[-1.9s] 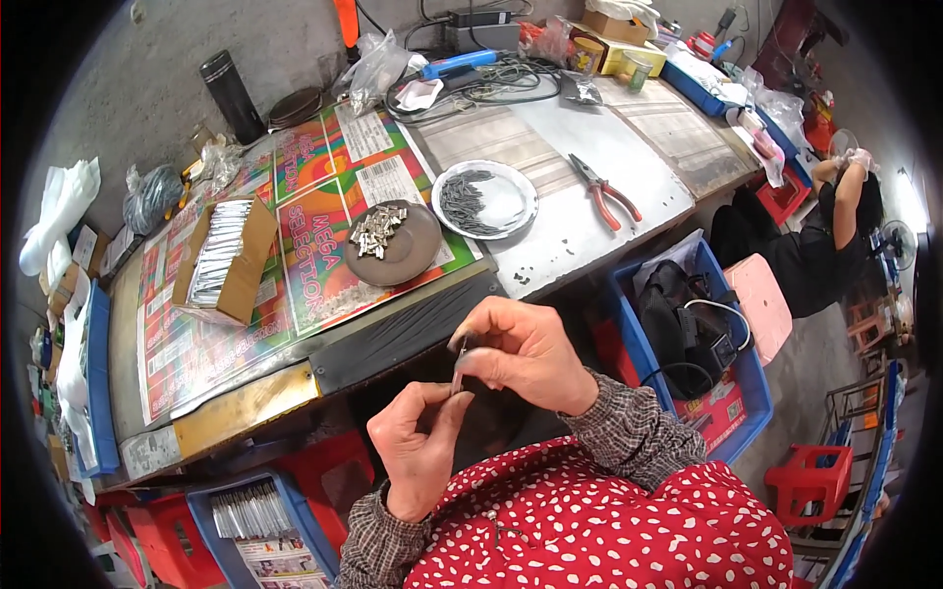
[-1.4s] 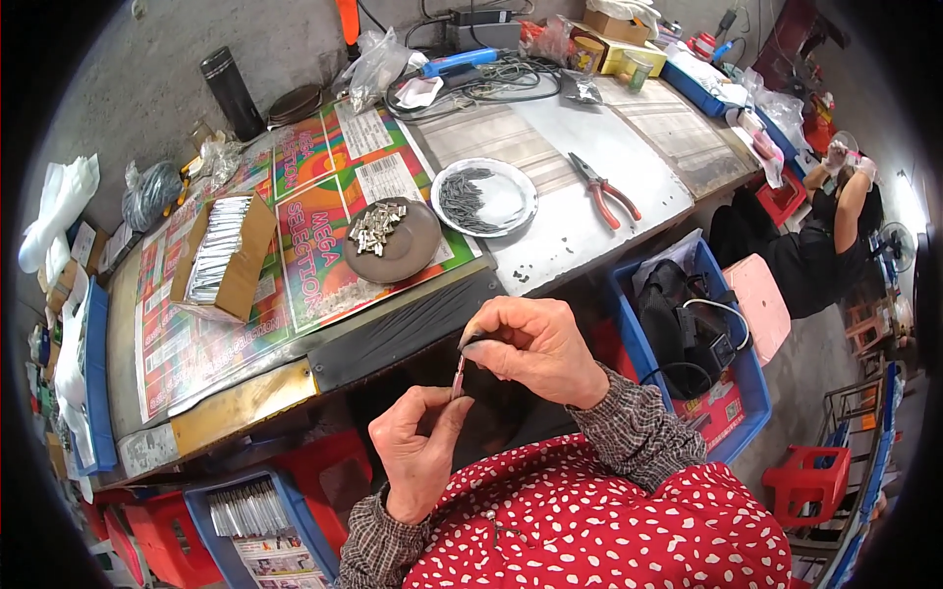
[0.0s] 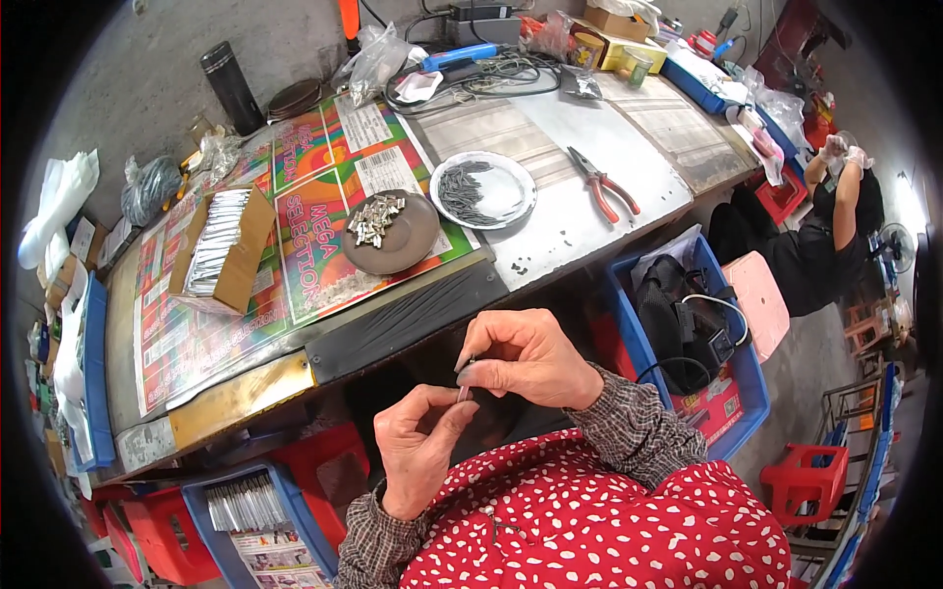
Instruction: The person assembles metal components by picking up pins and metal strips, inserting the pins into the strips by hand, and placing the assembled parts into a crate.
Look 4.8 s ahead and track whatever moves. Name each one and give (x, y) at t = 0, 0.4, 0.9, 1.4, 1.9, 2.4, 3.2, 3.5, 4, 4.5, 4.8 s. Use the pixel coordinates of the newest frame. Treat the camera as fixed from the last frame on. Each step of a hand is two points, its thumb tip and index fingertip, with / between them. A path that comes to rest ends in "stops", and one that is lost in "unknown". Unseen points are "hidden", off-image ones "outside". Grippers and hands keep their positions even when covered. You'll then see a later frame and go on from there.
slim silver metal tube: (463, 395) (463, 397) (444, 385) (452, 388) (449, 384) (445, 378) (446, 387) (451, 386) (449, 392) (264, 457) (220, 511)
small dark grip pad: (466, 364) (460, 368) (454, 346) (458, 354) (451, 354) (449, 339) (450, 353) (465, 344) (475, 334) (509, 306) (500, 302)
left hand: (467, 402)/(461, 401) (476, 408)/(461, 413) (446, 385)/(440, 395) (464, 393)/(450, 399) (454, 392)/(443, 399) (443, 379)/(436, 382) (456, 395)/(446, 399) (456, 401)/(448, 402) (451, 409)/(444, 406) (274, 475)/(266, 471) (231, 515)/(226, 515)
right hand: (463, 374)/(465, 367) (454, 380)/(474, 379) (437, 359)/(453, 356) (444, 365)/(464, 365) (448, 365)/(450, 359) (436, 349)/(454, 351) (448, 364)/(453, 360) (461, 353)/(460, 350) (470, 342)/(469, 338) (508, 307)/(507, 308) (497, 306)/(496, 308)

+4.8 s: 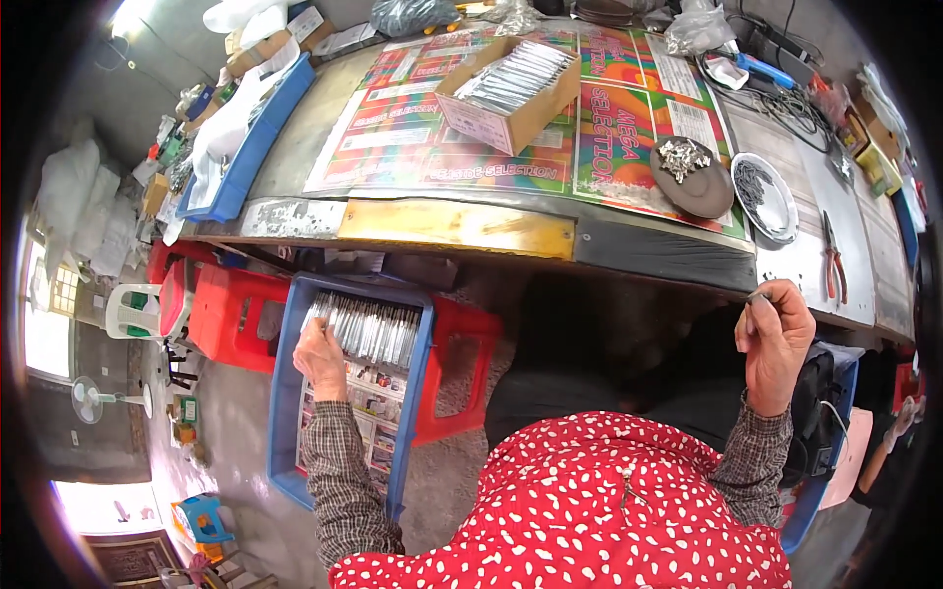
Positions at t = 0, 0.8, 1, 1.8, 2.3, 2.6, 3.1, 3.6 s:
small dark grip pad: (759, 296) (727, 288) (738, 291) (731, 281) (769, 251) (784, 233) (789, 231) (794, 230)
left hand: (329, 328)/(324, 325) (329, 258)/(325, 254) (399, 159)/(398, 153) (478, 102)/(477, 100) (475, 105)/(479, 99) (470, 106)/(476, 101) (468, 105)/(475, 100) (478, 103)/(494, 87)
right hand: (756, 297)/(753, 298) (726, 290)/(725, 290) (734, 290)/(734, 292) (725, 282)/(724, 282) (768, 256)/(771, 251) (787, 237)/(790, 233) (778, 227)/(782, 227) (787, 232)/(794, 224)

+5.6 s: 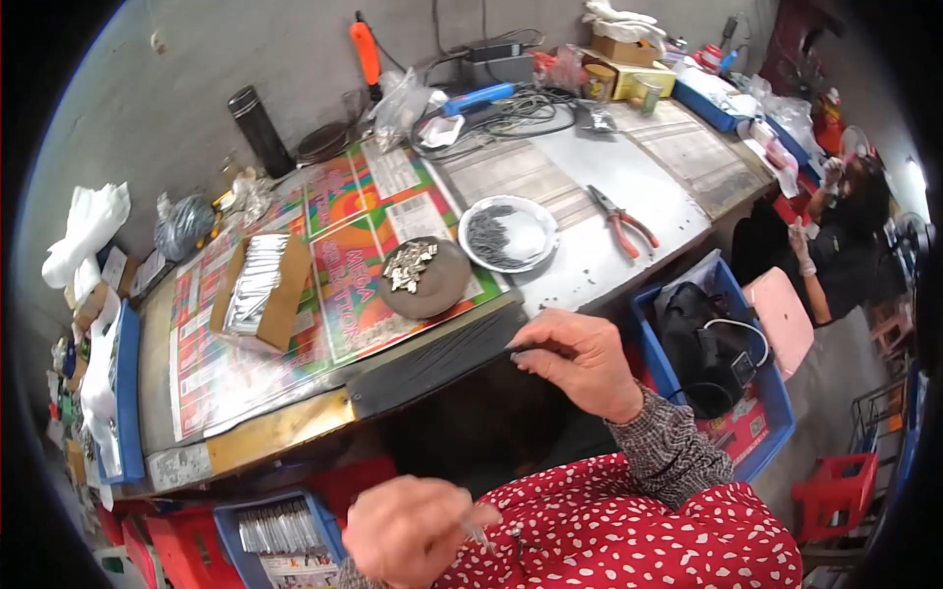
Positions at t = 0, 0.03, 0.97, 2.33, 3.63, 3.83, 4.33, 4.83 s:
slim silver metal tube: (476, 533) (487, 558) hidden hidden hidden hidden (527, 531) (506, 442)
small dark grip pad: (523, 348) (519, 351) (527, 353) (524, 359) (526, 358) (527, 359) (532, 378) (530, 395)
left hand: (488, 497)/(464, 489) (489, 521)/(473, 506) outside outside outside outside (512, 519)/(510, 508) (504, 453)/(497, 445)
right hand: (532, 354)/(524, 341) (525, 361)/(518, 347) (528, 369)/(520, 355) (522, 372)/(519, 360) (524, 372)/(520, 360) (525, 372)/(520, 359) (532, 390)/(527, 380) (533, 409)/(525, 403)

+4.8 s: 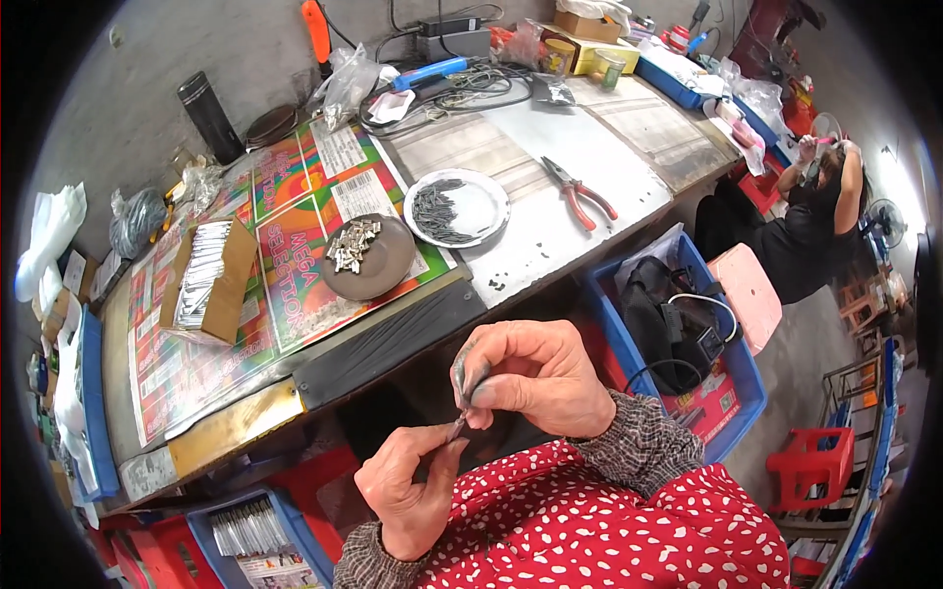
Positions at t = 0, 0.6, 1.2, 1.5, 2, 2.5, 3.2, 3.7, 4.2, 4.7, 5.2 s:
slim silver metal tube: (457, 428) (456, 425) (446, 407) (419, 398) (392, 400) (402, 397) (398, 398) (436, 400) (448, 401) (458, 415) (445, 397)
small dark grip pad: (474, 378) (469, 379) (459, 373) (430, 362) hidden hidden (396, 266) (445, 320) (462, 350) (458, 386) (452, 366)
thin dark gray pin: (464, 412) (461, 411) (451, 390) (425, 377) (398, 374) (409, 372) (401, 370) (442, 374) hidden hidden hidden
small silver metal cap: hidden hidden hidden hidden hidden hidden hidden (431, 345) (441, 371) hidden hidden
left hand: (456, 441)/(447, 432) (457, 437)/(448, 428) (446, 420)/(437, 413) (421, 411)/(411, 404) (396, 411)/(387, 408) (403, 407)/(395, 405) (404, 412)/(398, 409) (439, 414)/(432, 408) (453, 415)/(443, 408) (464, 424)/(457, 418) (447, 400)/(438, 401)
right hand: (478, 394)/(470, 387) (465, 392)/(463, 385) (459, 377)/(453, 373) (427, 357)/(427, 354) (391, 226)/(390, 222) (393, 243)/(390, 243) (399, 278)/(388, 260) (446, 349)/(433, 321) (454, 378)/(440, 344) (459, 402)/(457, 391) (436, 378)/(451, 371)

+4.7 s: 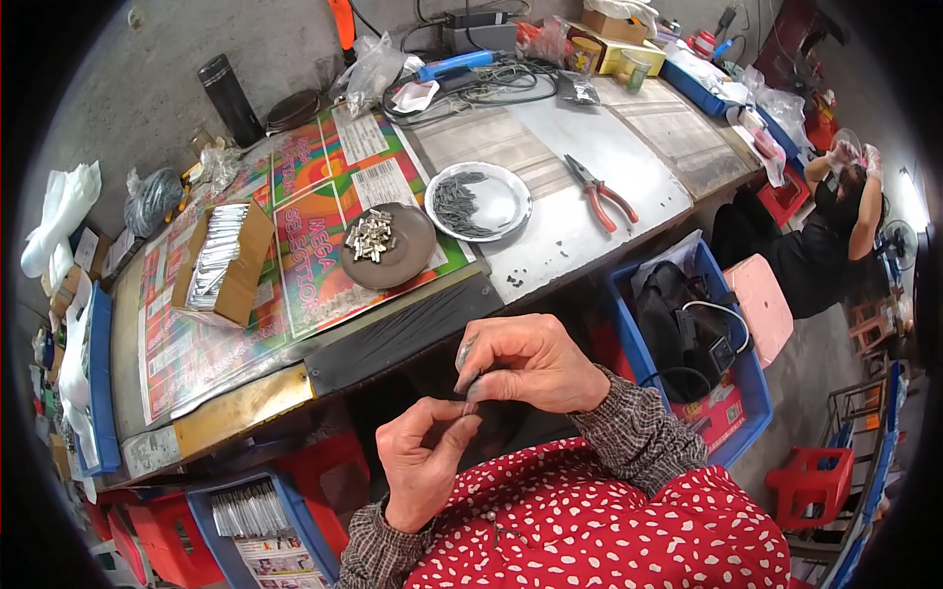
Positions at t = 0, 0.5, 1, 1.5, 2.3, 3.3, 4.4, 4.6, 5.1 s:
slim silver metal tube: (469, 409) (457, 391) (455, 389) (456, 395) (451, 386) (450, 389) (447, 389) (461, 402) (446, 386)
small dark grip pad: (471, 381) (466, 360) (465, 355) (459, 365) (453, 356) (453, 356) (447, 360) (455, 374) (456, 355)
left hand: (473, 419)/(467, 412) (458, 394)/(450, 394) (461, 395)/(451, 397) (465, 402)/(455, 403) (452, 389)/(440, 391) (452, 393)/(443, 398) (454, 393)/(439, 392) (471, 411)/(456, 407) (454, 398)/(445, 399)
right hand: (471, 397)/(470, 386) (450, 372)/(465, 365) (447, 370)/(465, 366) (445, 377)/(461, 372) (441, 366)/(453, 363) (441, 370)/(461, 369) (440, 367)/(462, 369) (447, 379)/(470, 378) (452, 369)/(451, 359)

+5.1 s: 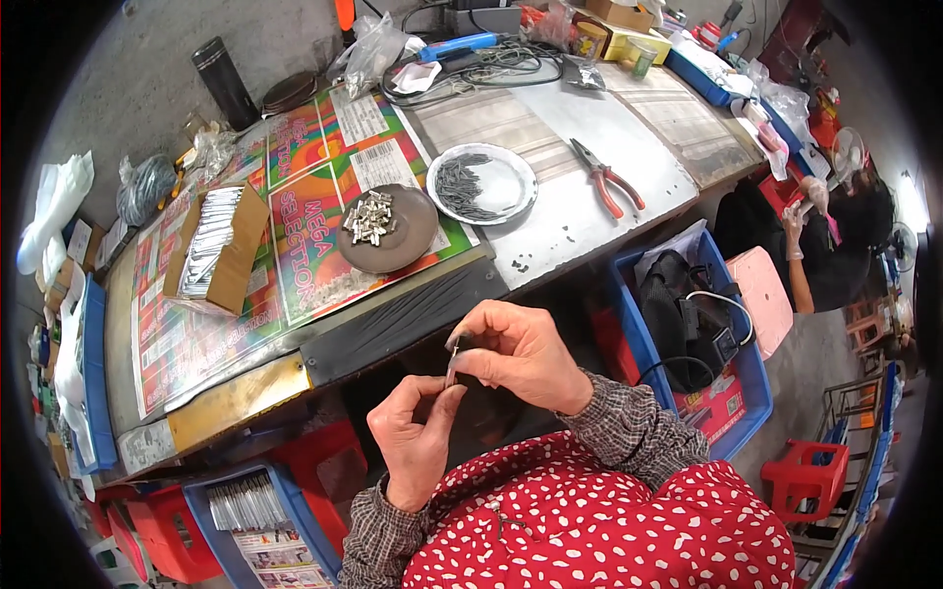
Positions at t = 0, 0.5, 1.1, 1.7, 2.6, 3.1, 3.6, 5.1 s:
slim silver metal tube: (449, 375) (454, 377) (459, 388) (370, 413) (213, 508) hidden hidden hidden
small dark grip pad: (460, 343) (471, 336) (462, 363) (487, 337) (471, 334) (453, 341) (453, 328) hidden
small silver metal cap: (454, 355) (460, 358) (416, 380) (376, 399) hidden hidden hidden hidden
left hand: (456, 387)/(447, 388) (459, 391)/(452, 390) (465, 396)/(460, 392) (369, 430)/(355, 426) (215, 512)/(217, 513) (191, 459)/(187, 455) (194, 274)/(192, 264) (302, 329)/(296, 317)
right hand: (456, 358)/(455, 347) (466, 347)/(466, 342) (462, 368)/(457, 356) (480, 342)/(479, 341) (467, 333)/(472, 337) (445, 346)/(451, 348) (447, 335)/(451, 335) (514, 204)/(513, 205)

